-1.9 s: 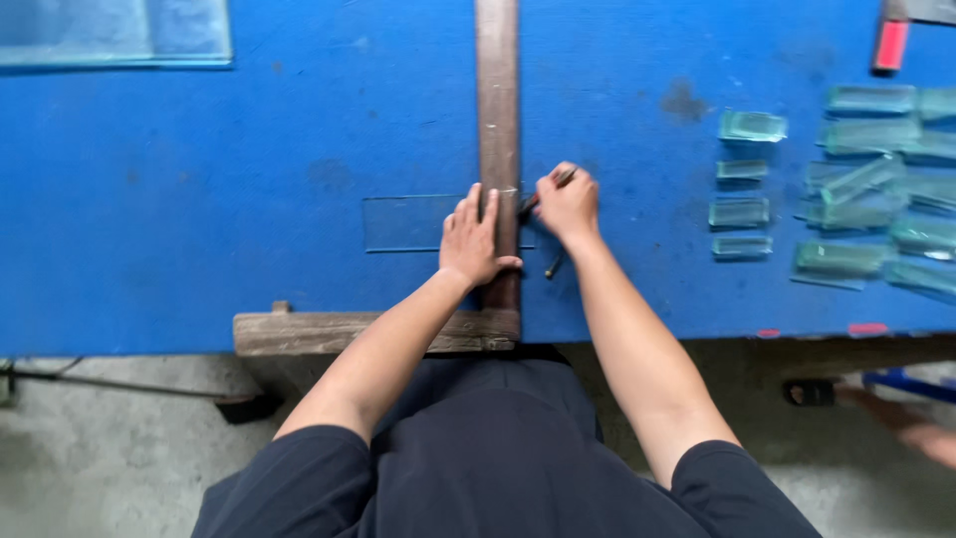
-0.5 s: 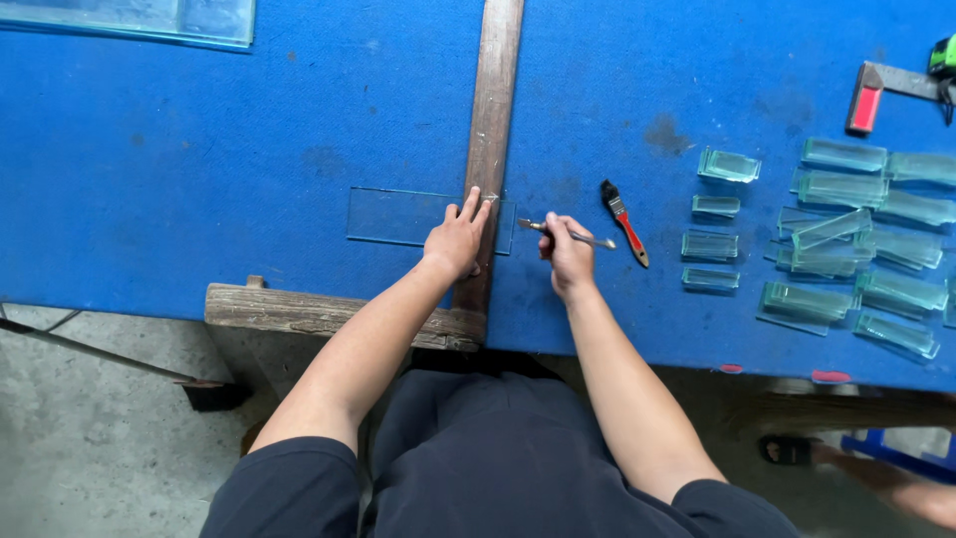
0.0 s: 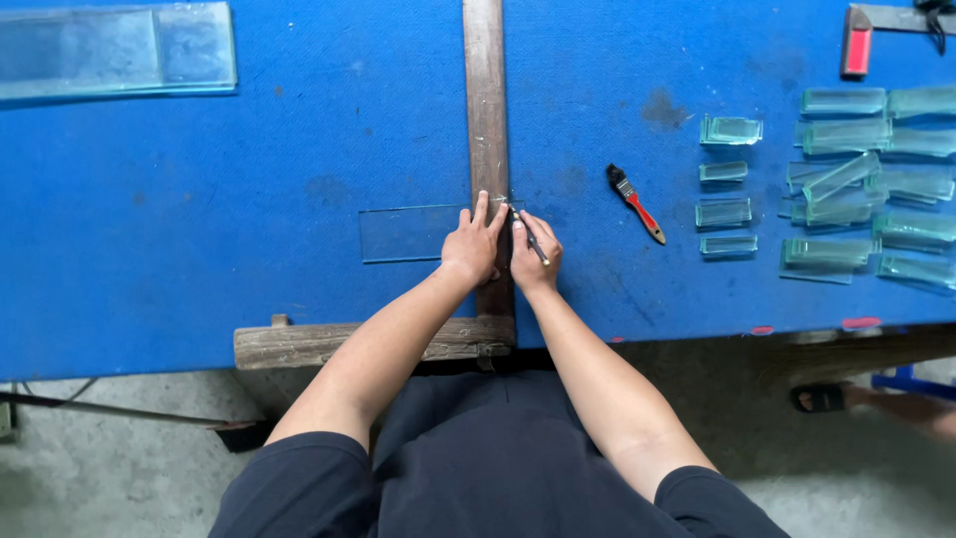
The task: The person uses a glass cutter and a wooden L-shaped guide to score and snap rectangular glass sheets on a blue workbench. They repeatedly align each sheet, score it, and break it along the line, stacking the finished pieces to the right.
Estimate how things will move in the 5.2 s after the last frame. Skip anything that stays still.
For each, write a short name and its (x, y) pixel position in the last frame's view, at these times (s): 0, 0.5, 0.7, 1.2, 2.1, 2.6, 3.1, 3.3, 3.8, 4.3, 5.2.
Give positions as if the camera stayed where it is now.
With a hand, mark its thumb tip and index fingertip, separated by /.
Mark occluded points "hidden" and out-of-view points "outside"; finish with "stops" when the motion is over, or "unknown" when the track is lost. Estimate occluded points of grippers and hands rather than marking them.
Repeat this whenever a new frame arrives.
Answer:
wooden L-shaped guide: (490, 182) (492, 181) (493, 180) (492, 179) (491, 176) (490, 175) (448, 177) (364, 184) stops
pen-shaped glass cutter: (529, 236) (521, 233) (521, 230) (526, 240) (523, 259) (554, 271) (618, 239) stops
red-handled brush: (635, 203) (635, 203) (635, 203) (635, 203) (635, 203) (635, 203) (633, 189) (645, 198) (525, 283) (519, 288) (519, 296)
left hand: (497, 277)/(502, 207) (497, 262)/(504, 210) (497, 248)/(506, 209) (491, 238)/(506, 209) (497, 262)/(503, 204) (509, 310)/(500, 221) (408, 358)/(426, 292) (314, 344)/(323, 278) (482, 263)/(494, 194) (486, 256)/(497, 194) (488, 214)/(461, 172)
right hand: (520, 222)/(521, 209) (512, 218)/(514, 209) (512, 213)/(513, 206) (515, 220)/(512, 213) (515, 245)/(512, 245) (539, 254)/(538, 249) (643, 200)/(642, 196) (655, 179)/(652, 187) (520, 295)/(524, 275) (513, 291)/(522, 274) (527, 231)/(542, 251)

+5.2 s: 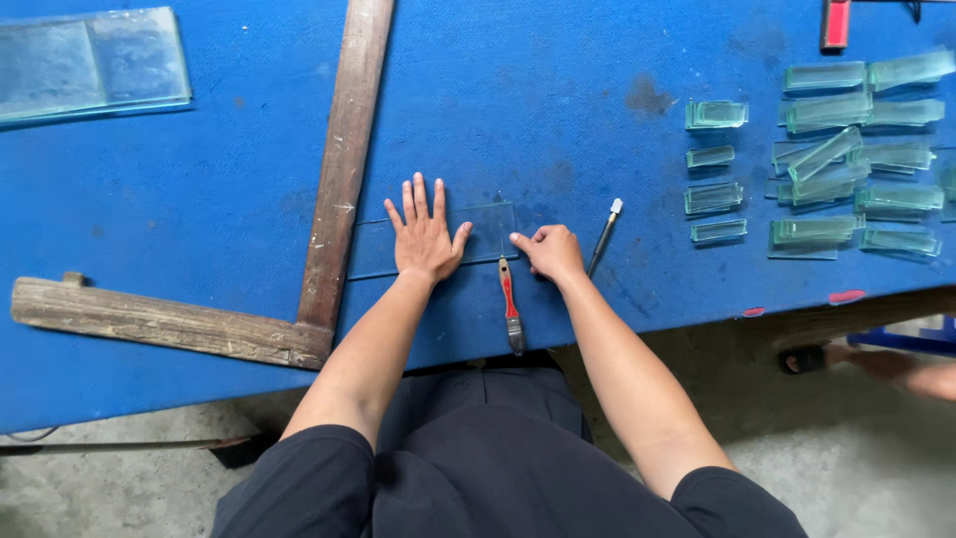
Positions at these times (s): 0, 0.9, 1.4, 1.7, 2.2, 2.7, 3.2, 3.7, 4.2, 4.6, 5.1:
red-handled brush: (509, 303) (511, 287) (508, 282) (507, 279) (510, 297) (510, 297) (510, 297) (510, 297) (510, 297) (510, 297) (526, 287)
small glass strip: hidden hidden hidden hidden hidden hidden (509, 225) (554, 217) (726, 226) hidden hidden
left hand: (471, 224)/(439, 181) (467, 260)/(473, 193) (467, 264)/(472, 201) (468, 264)/(471, 204) (459, 221)/(424, 180) (458, 226)/(426, 182) (460, 225)/(427, 181) (468, 227)/(432, 181) (492, 237)/(458, 195) (428, 263)/(384, 223) (341, 320)/(296, 305)
right hand: (512, 237)/(529, 255) (506, 292)/(516, 284) (503, 287)/(513, 280) (502, 288)/(512, 279) (517, 231)/(530, 246) (513, 236)/(528, 249) (513, 253)/(509, 187) (546, 248)/(568, 170) (701, 228)/(787, 192) (686, 197)/(755, 170) (518, 295)/(519, 284)

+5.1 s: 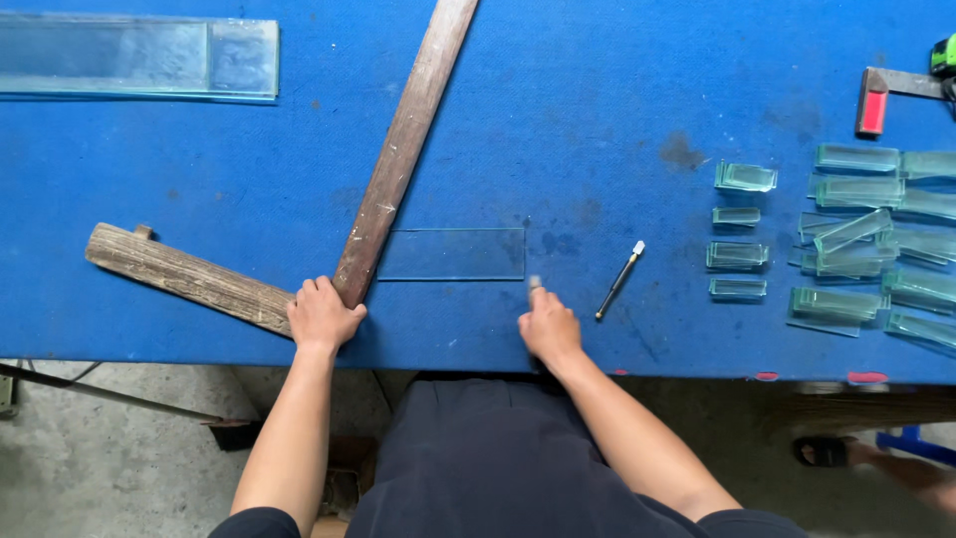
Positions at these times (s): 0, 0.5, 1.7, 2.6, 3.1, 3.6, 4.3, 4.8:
wooden L-shaped guide: (381, 202) (464, 219) (490, 213) stops
pen-shaped glass cutter: (620, 281) (620, 281) (620, 281) (620, 281) (620, 281) (620, 281) (601, 289) (585, 284)
red-handled brush: (541, 309) (613, 289) (612, 277) (591, 271) (536, 262) (546, 228) (592, 215) (592, 215)
left hand: (364, 311)/(327, 289) (471, 330)/(430, 280) (474, 283)/(466, 221) (480, 354)/(461, 316) (480, 356)/(461, 316) (480, 354)/(461, 314) (488, 292)/(477, 263) (488, 307)/(499, 245)
right hand: (531, 316)/(535, 307) (614, 281)/(622, 279) (513, 293)/(512, 222) (584, 270)/(591, 261) (525, 251)/(530, 250) (531, 219)/(529, 229) (606, 282)/(603, 268) (584, 271)/(570, 260)

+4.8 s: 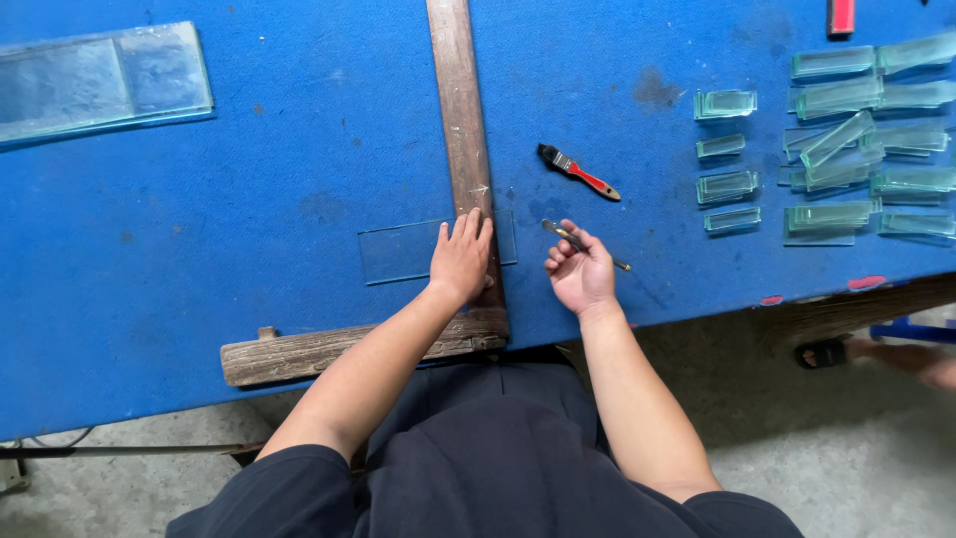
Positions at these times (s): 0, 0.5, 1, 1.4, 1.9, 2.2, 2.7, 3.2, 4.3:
wooden L-shaped guide: (472, 190) (472, 191) (472, 192) (471, 191) (471, 192) (473, 190) (472, 192) (470, 185) (311, 204)
pen-shaped glass cutter: (584, 245) (513, 245) (507, 250) (506, 239) (505, 250) (510, 242) (513, 265) (602, 243) (658, 201)
red-handled brush: (578, 170) (578, 170) (578, 170) (578, 170) (578, 170) (578, 170) (578, 170) (578, 170) (538, 279)
left hand: (489, 287)/(488, 221) (490, 286)/(492, 223) (488, 264)/(494, 225) (479, 253)/(495, 223) (479, 252)/(493, 224) (481, 251)/(495, 223) (487, 269)/(492, 222) (475, 374)/(477, 287) (468, 279)/(478, 209)
right hand: (580, 231)/(564, 223) (499, 231)/(502, 219) (497, 233)/(498, 223) (495, 223)/(495, 216) (495, 232)/(493, 221) (499, 225)/(496, 218) (502, 253)/(500, 250) (590, 217)/(586, 221) (536, 288)/(542, 267)

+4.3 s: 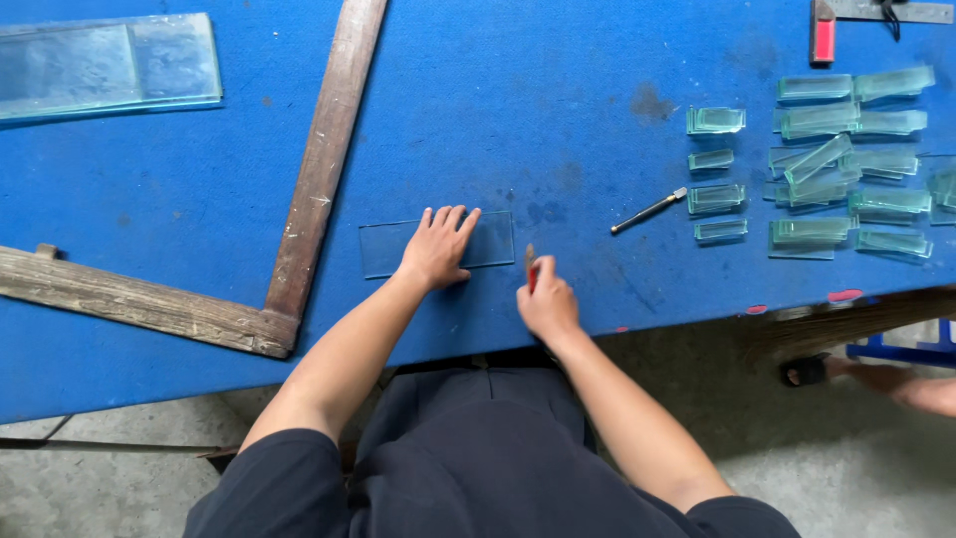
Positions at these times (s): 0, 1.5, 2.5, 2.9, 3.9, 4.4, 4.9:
red-handled brush: (533, 279) (512, 303) (512, 303) (512, 303) (503, 288) (541, 281) (612, 260)
small glass strip: hidden hidden (532, 225) (725, 229) hidden hidden hidden
left hand: (465, 277)/(477, 210) (475, 227)/(445, 187) (443, 284)/(443, 210) (446, 282)/(445, 205) (454, 276)/(456, 207) (434, 265)/(407, 184) (319, 316)/(265, 294)
right hand: (530, 290)/(537, 269) (508, 244)/(532, 248) (538, 251)/(540, 181) (701, 240)/(780, 203) (499, 300)/(506, 284) (542, 292)/(542, 274) (500, 266)/(493, 205)

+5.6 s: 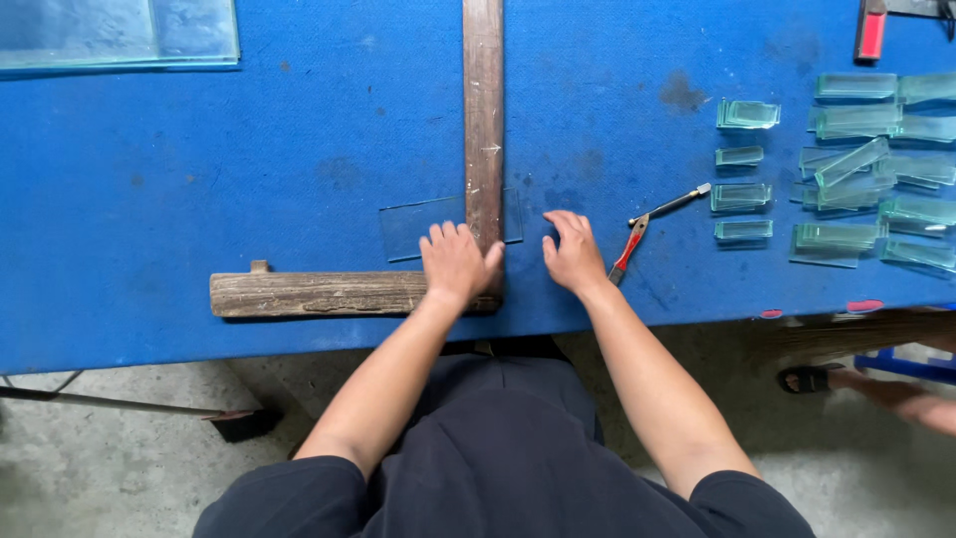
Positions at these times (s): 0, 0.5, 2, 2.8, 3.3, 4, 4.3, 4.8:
pen-shaped glass cutter: (669, 205) (669, 205) (669, 205) (669, 205) (669, 205) (667, 204) (640, 217) (518, 256)
red-handled brush: (629, 251) (629, 251) (629, 251) (539, 228) (534, 240) (619, 136) stops
left hand: (503, 249)/(463, 239) (451, 214)/(446, 190) (395, 246)/(372, 247) (478, 320)/(482, 254) (478, 320)/(482, 254) (477, 320)/(480, 254) (488, 288)/(477, 257) (485, 268)/(482, 218)
right hand: (547, 240)/(543, 216) (523, 220)/(503, 184) (525, 253)/(525, 227) (529, 224)/(538, 225) (522, 239)/(525, 247) (657, 205)/(674, 197) (626, 253)/(641, 204) (506, 248)/(513, 228)

